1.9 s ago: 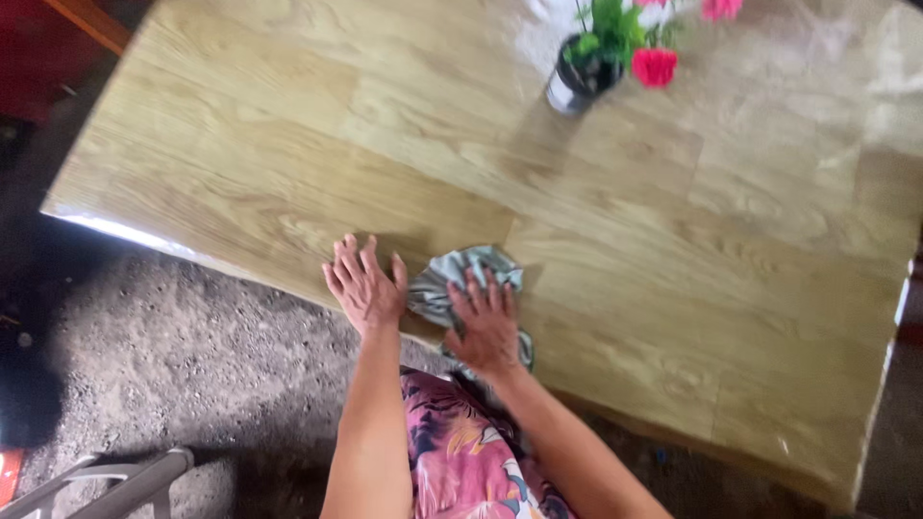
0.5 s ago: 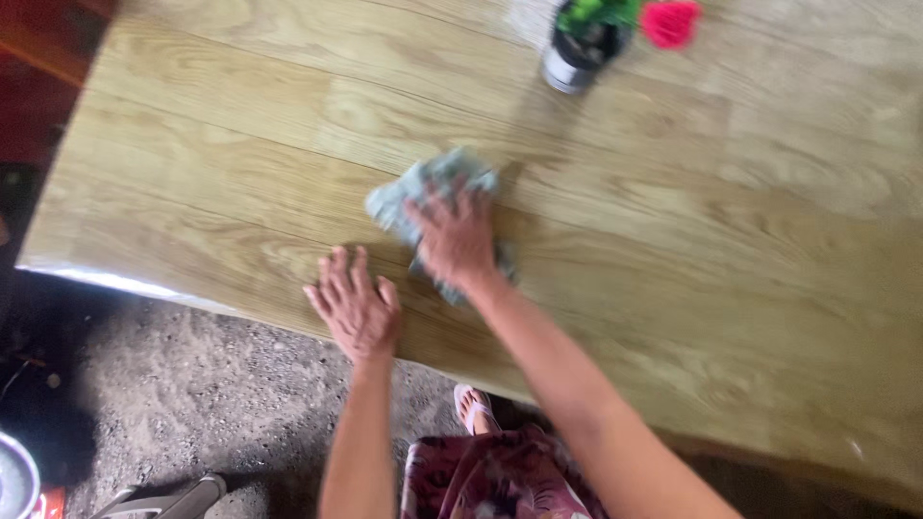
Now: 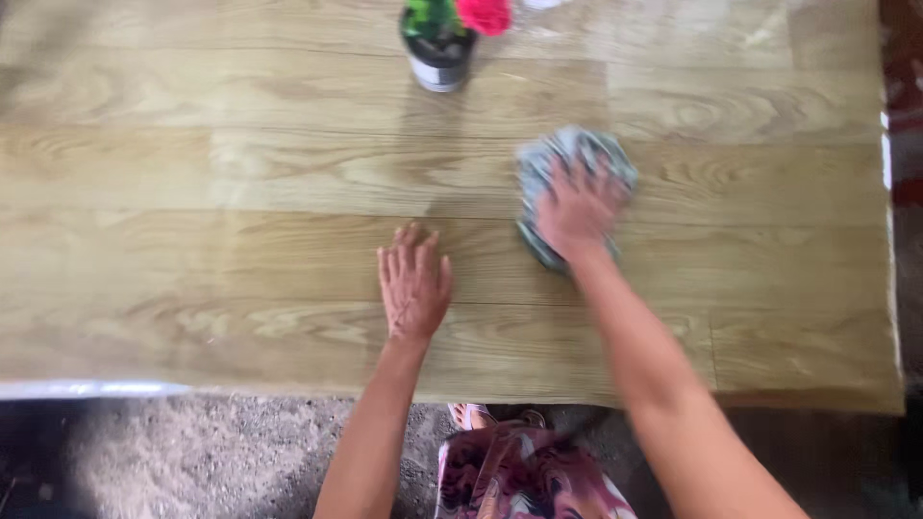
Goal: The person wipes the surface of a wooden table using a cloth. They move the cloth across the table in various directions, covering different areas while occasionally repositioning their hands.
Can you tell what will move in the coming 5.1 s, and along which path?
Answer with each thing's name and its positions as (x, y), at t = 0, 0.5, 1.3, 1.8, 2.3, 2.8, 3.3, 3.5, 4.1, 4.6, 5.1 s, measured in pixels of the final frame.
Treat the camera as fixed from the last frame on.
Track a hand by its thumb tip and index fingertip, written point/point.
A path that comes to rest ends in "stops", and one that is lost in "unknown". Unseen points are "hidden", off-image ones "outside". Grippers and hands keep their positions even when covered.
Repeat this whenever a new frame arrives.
grey-green cloth: (574, 190) (628, 255) (822, 208) (575, 252) (388, 152) (365, 185) (312, 46) (346, 185) (210, 96) (292, 97) (46, 208)
left hand: (441, 262)/(430, 234) (529, 238)/(523, 207) (649, 212)/(645, 177) (528, 223)/(516, 189) (325, 202)/(301, 170) (296, 154)/(271, 120) (290, 151)/(261, 114) (289, 148)/(262, 113) (278, 150)/(237, 115) (223, 255)/(203, 227) (42, 312)/outside
right hand: (537, 195)/(548, 155) (594, 255)/(601, 219) (775, 210)/(806, 168) (538, 284)/(535, 237) (357, 176)/(360, 130) (340, 204)/(339, 160) (300, 85)/(290, 41) (321, 204)/(315, 166) (203, 119)/(183, 102) (261, 124)/(252, 78) (38, 249)/(8, 211)

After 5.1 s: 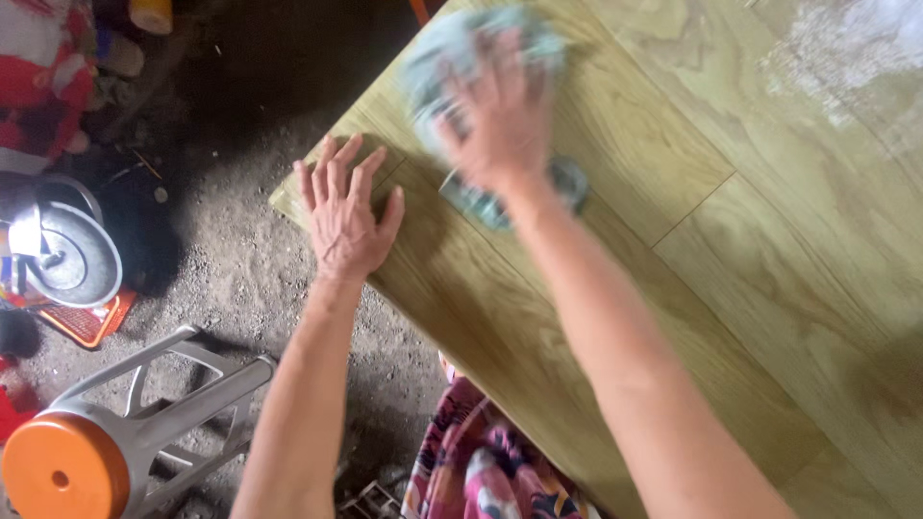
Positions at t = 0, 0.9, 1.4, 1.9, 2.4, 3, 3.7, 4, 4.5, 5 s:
grey-green cloth: (485, 98) (392, 132) (682, 368) (731, 291) (719, 322) (555, 369) (779, 292) (876, 156) outside (826, 153)
left hand: (396, 193)/(374, 152) (374, 189)/(337, 135) (604, 382)/(633, 335) (608, 340)/(616, 297) (470, 258)/(485, 234) (499, 327)/(502, 296) (710, 253)/(743, 204) (691, 70)/(709, 2) (694, 42)/outside (695, 39)/outside
right hand: (443, 132)/(451, 70) (356, 164)/(345, 111) (635, 372)/(673, 333) (668, 298)/(715, 253) (638, 336)/(692, 267) (520, 416)/(530, 361) (705, 257)/(823, 234) (819, 109)/(914, 88) outside (782, 155)/(810, 109)

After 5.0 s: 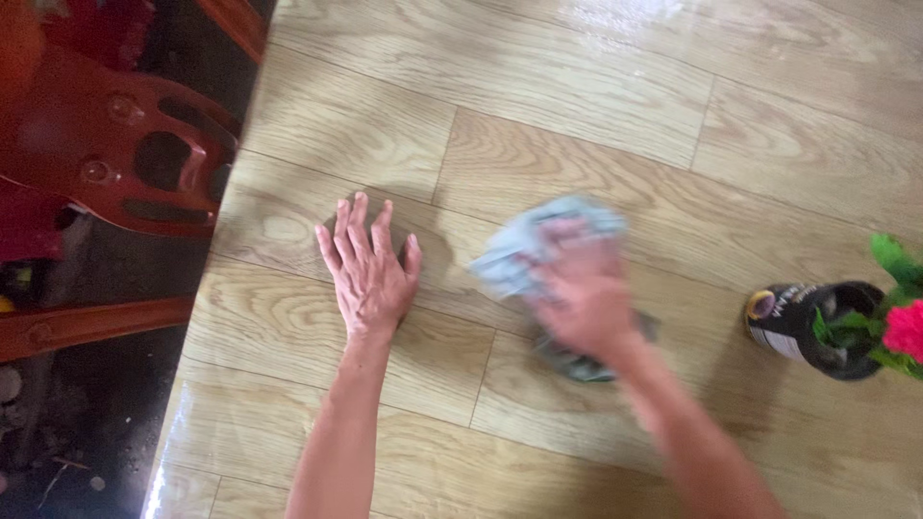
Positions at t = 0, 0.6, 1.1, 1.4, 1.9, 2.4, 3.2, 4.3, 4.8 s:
grey-green cloth: (560, 274) (462, 88) (610, 235) (619, 210) (586, 67) (674, 171) (580, 197) (244, 226) (245, 454)
left hand: (410, 237)/(383, 203) (410, 237)/(382, 204) (409, 237)/(380, 202) (408, 236)/(380, 201) (407, 238)/(381, 202) (409, 236)/(380, 200) (245, 338)/(198, 310) (188, 364)/(131, 327) (192, 507)/(164, 462)
right hand: (531, 286)/(527, 247) (428, 105)/(439, 53) (657, 205)/(653, 178) (597, 212)/(628, 157) (561, 69)/(569, 35) (619, 170)/(657, 128) (516, 204)/(542, 148) (245, 271)/(227, 245) (256, 498)/(228, 474)

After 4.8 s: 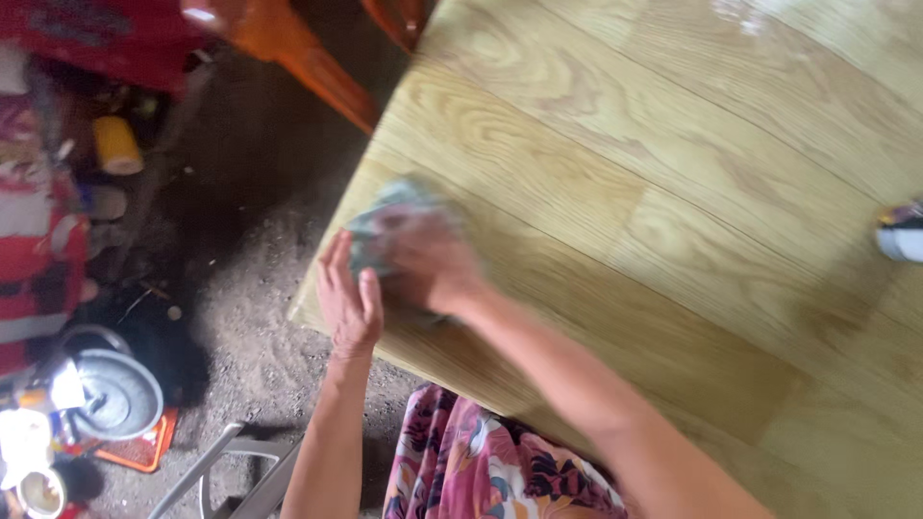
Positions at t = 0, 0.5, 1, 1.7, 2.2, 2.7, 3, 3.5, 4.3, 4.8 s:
grey-green cloth: (404, 242) (680, 145) (547, 251) (877, 340) (759, 404) (547, 371) (394, 289) (565, 359) (479, 226) (701, 381)
left hand: (365, 266)/(341, 230) (414, 259)/(381, 224) (434, 266)/(408, 236) (644, 344)/(621, 300) (635, 355)/(630, 311) (427, 356)/(413, 327) (374, 360)/(355, 338) (450, 329)/(429, 303) (467, 311)/(441, 284) (616, 386)/(607, 356)
right hand: (406, 281)/(389, 254) (629, 150)/(658, 109) (517, 271)/(519, 230) (835, 337)/(860, 302) (734, 410)/(741, 380) (523, 411)/(512, 372) (384, 334)/(352, 302) (537, 399)/(532, 356) (448, 249)/(458, 204) (664, 397)/(686, 361)

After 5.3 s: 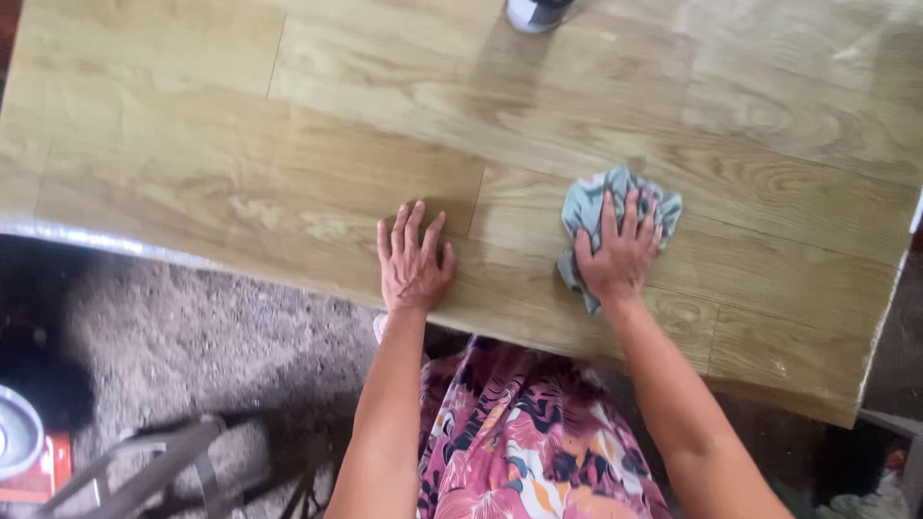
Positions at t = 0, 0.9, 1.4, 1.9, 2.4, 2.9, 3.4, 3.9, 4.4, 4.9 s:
grey-green cloth: (617, 228) (324, 197) (328, 156) (347, 161) (511, 233) (575, 143) (623, 233) (524, 161) (684, 189) (510, 267)
left hand: (448, 247)/(439, 212) (266, 239)/(252, 240) (264, 183)/(245, 198) (250, 183)/(233, 171) (462, 227)/(435, 192) (480, 231)/(454, 194) (482, 233)/(456, 193) (482, 232)/(456, 193) (486, 230)/(460, 191) (463, 232)/(446, 196)
right hand: (579, 231)/(606, 193) (304, 239)/(288, 199) (300, 184)/(297, 140) (321, 173)/(328, 142) (475, 237)/(488, 201) (535, 143)/(562, 107) (588, 228)/(615, 192) (496, 176)/(508, 133) (650, 182)/(680, 152) (477, 299)/(470, 256)

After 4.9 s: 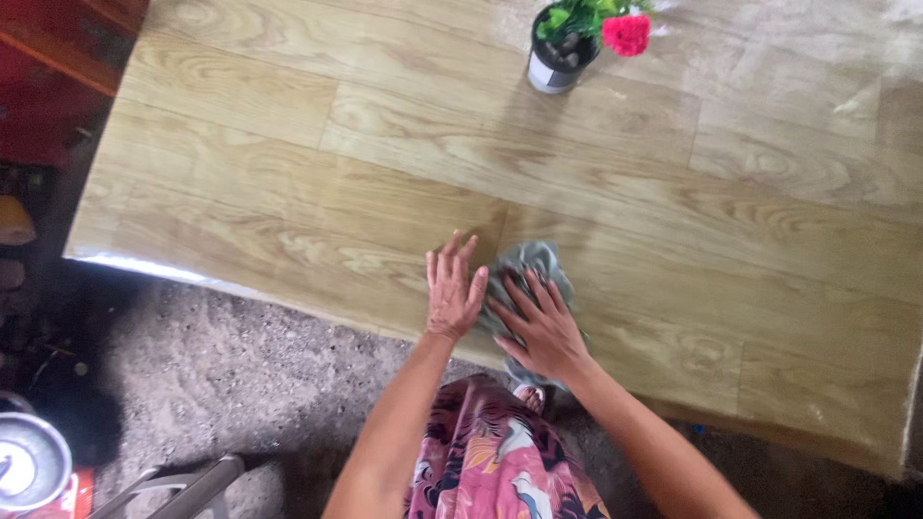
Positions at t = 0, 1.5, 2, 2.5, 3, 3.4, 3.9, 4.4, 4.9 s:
grey-green cloth: (528, 303) (784, 332) (809, 211) (705, 200) (701, 97) (761, 211) (773, 126) outside (808, 212)
left hand: (484, 269)/(469, 236) (746, 322)/(744, 294) (676, 222)/(659, 182) (674, 232)/(648, 195) (681, 224)/(659, 186) stops
right hand: (497, 333)/(491, 292) (732, 341)/(758, 301) (765, 226)/(795, 185) (692, 224)/(694, 188) (668, 100)/(692, 58) (830, 184)/(856, 149) (731, 121)/(752, 89) (892, 150)/(919, 127) (765, 221)/(776, 185)

